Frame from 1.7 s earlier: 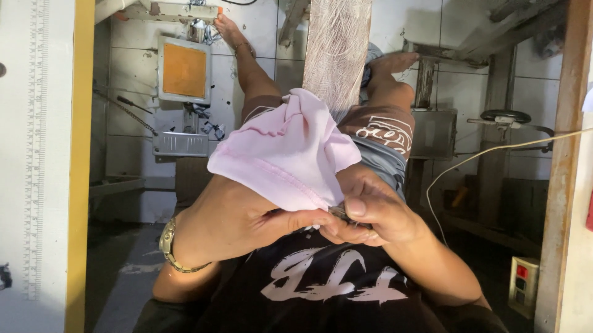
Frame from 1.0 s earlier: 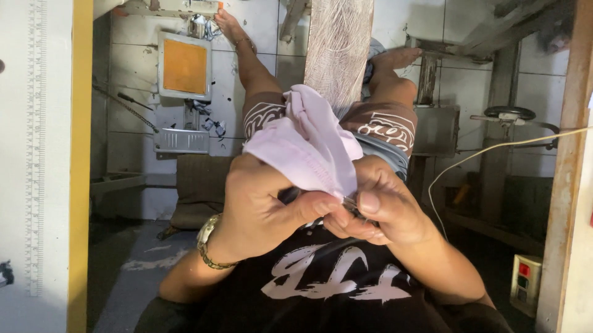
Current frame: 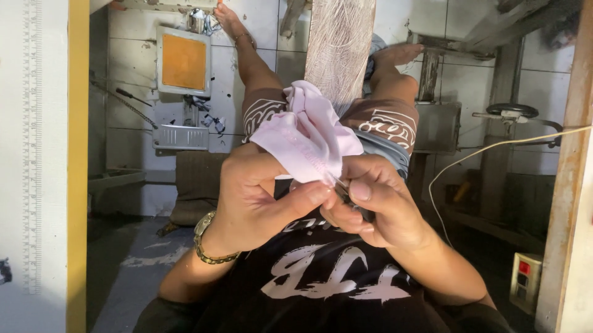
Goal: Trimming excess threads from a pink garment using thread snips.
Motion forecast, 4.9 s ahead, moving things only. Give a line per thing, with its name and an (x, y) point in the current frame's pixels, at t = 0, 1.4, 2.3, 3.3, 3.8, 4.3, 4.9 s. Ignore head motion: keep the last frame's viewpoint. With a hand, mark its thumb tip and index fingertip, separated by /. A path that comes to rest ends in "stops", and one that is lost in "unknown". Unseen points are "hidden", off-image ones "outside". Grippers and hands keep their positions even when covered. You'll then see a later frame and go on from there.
pink garment: (309, 135) (304, 141) (304, 141) (306, 138) (305, 138) (311, 131) (312, 122)
black metal thread snips: (352, 199) (347, 206) (349, 205) (358, 207) (358, 203) (349, 198) (347, 182)
left hand: (325, 181)/(325, 184) (333, 210)/(319, 191) (325, 203)/(309, 191) (325, 191)/(332, 198) (322, 188)/(330, 196) (322, 178)/(322, 177) (325, 161)/(326, 170)
right hand: (353, 189)/(330, 203) (353, 209)/(336, 222) (357, 200)/(335, 224) (366, 188)/(331, 219) (362, 180)/(330, 216) (353, 181)/(328, 206) (347, 156)/(325, 185)

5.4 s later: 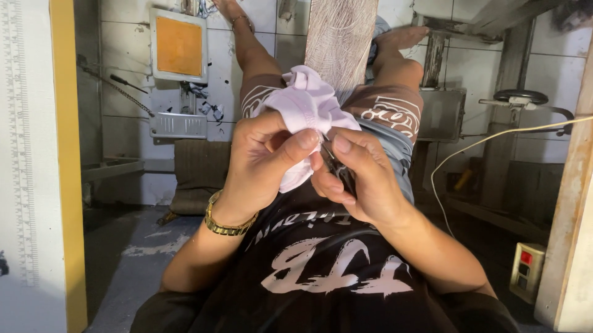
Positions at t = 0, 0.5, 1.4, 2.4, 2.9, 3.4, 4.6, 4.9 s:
pink garment: (307, 109) (307, 109) (311, 115) (310, 125) (319, 125) (321, 123) (329, 109) (324, 108)
black metal thread snips: (339, 168) (343, 168) (343, 173) (345, 198) (352, 194) (359, 197) (349, 168) (353, 169)
left hand: (313, 136)/(320, 141) (326, 146)/(321, 157) (330, 170)/(320, 166) (331, 201)/(316, 187) (333, 197)/(335, 185) (336, 189)/(339, 201) (328, 141)/(333, 142) (338, 143)/(331, 156)
right hand: (335, 141)/(317, 167) (343, 139)/(323, 169) (347, 177)/(326, 185) (351, 203)/(339, 213) (363, 197)/(338, 213) (370, 191)/(335, 209) (365, 154)/(321, 172) (359, 150)/(329, 165)

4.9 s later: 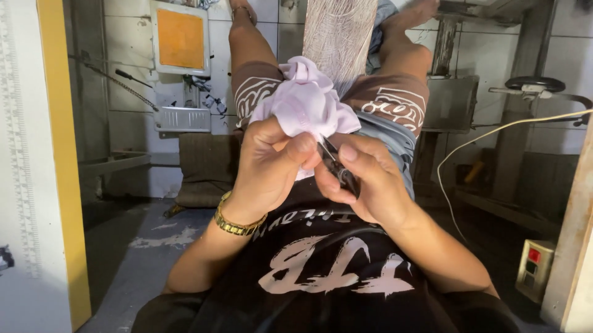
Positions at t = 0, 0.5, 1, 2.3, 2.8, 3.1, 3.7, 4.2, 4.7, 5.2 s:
pink garment: (305, 104) (300, 108) (298, 106) (311, 113) (311, 115) (307, 118) (309, 114) (321, 114) (319, 118) (323, 129)
black metal thread snips: (338, 166) (339, 174) (341, 175) (342, 185) (347, 191) (348, 192) (356, 188) (373, 176) (390, 194) (411, 189)
left hand: (319, 141)/(314, 153) (327, 154)/(316, 173) (323, 155)/(317, 171) (324, 164)/(319, 174) (324, 171)/(326, 180) (320, 173)/(318, 174) (303, 166)/(303, 167) (340, 183)/(314, 142) (319, 145)/(323, 101) (330, 178)/(328, 164)
right hand: (343, 147)/(314, 162) (340, 158)/(316, 173) (342, 159)/(322, 177) (342, 175)/(335, 193) (350, 176)/(332, 199) (351, 175)/(334, 201) (359, 205)/(346, 213) (341, 171)/(347, 171) (352, 192)/(353, 178) (444, 198)/(374, 190)

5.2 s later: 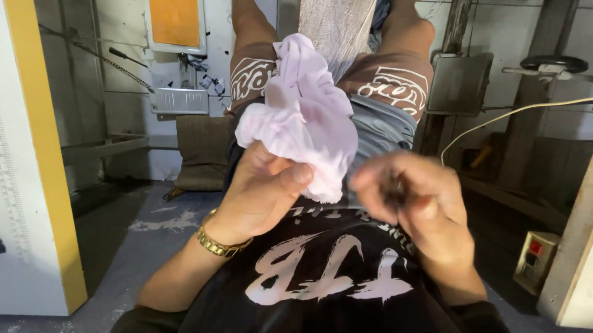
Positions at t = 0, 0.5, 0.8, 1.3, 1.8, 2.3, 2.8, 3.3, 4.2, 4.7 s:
pink garment: (301, 118) (300, 120) (298, 118) (293, 117) (290, 116) (292, 118) (294, 122) stops
black metal thread snips: (393, 190) (361, 213) (356, 214) (350, 216) (354, 216) (347, 212) (342, 210) (353, 213) (348, 212) (350, 218)
left hand: (308, 173)/(307, 158) (317, 186)/(316, 152) (311, 183)/(307, 147) (310, 182)/(306, 146) (328, 193)/(317, 188) (328, 197)/(312, 173) (337, 207)/(324, 194) (333, 204)/(315, 181) (321, 196)/(295, 167) (327, 205)/(303, 179)
right hand: (425, 204)/(354, 188) (370, 205)/(328, 220) (363, 210)/(326, 221) (357, 215)/(320, 223) (358, 202)/(322, 215) (349, 204)/(340, 221) (348, 214)/(341, 228) (354, 207)/(336, 227) (352, 205)/(338, 225) (349, 208)/(337, 229)

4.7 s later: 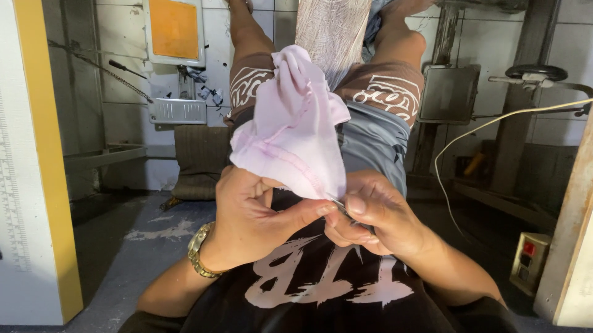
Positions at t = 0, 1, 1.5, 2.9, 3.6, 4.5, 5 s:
pink garment: (293, 128) (303, 134) (298, 127) (302, 128) (301, 126) (312, 130) (314, 131)
black metal thread snips: (350, 214) (349, 212) (355, 212) (354, 213) (357, 212) (368, 218) (360, 214)
left hand: (328, 203)/(305, 179) (341, 211)/(323, 194) (327, 200)/(312, 188) (333, 204)/(308, 210) (331, 204)/(305, 188) (347, 203)/(348, 206) (344, 206)/(337, 194)
right hand: (350, 203)/(338, 226) (358, 220)/(354, 230) (361, 211)/(338, 227) (361, 206)/(344, 232) (356, 197)/(341, 225) (375, 207)/(350, 223) (374, 218)/(328, 205)

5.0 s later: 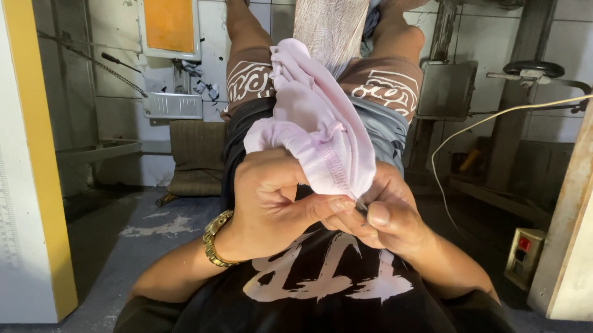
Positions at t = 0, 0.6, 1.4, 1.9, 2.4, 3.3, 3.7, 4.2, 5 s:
pink garment: (315, 125) (317, 126) (311, 119) (309, 114) (305, 112) (308, 111) (308, 113) (298, 102) (323, 111)
black metal thread snips: (362, 210) (358, 211) (360, 210) (364, 202) (359, 204) (359, 205) (360, 203) (347, 180) (347, 179)
left hand: (346, 201)/(338, 190) (346, 212)/(336, 200) (332, 199)/(336, 195) (340, 185)/(344, 198) (329, 177)/(338, 179) (338, 179)/(331, 195) (337, 176)/(331, 181) (307, 152)/(311, 138) (317, 160)/(317, 150)
right hand: (377, 214)/(330, 201) (367, 215)/(343, 219) (375, 210)/(345, 224) (374, 184)/(344, 213) (370, 188)/(333, 211) (367, 182)/(329, 207) (363, 174)/(332, 208) outside/(524, 299) (501, 135)/(477, 130)

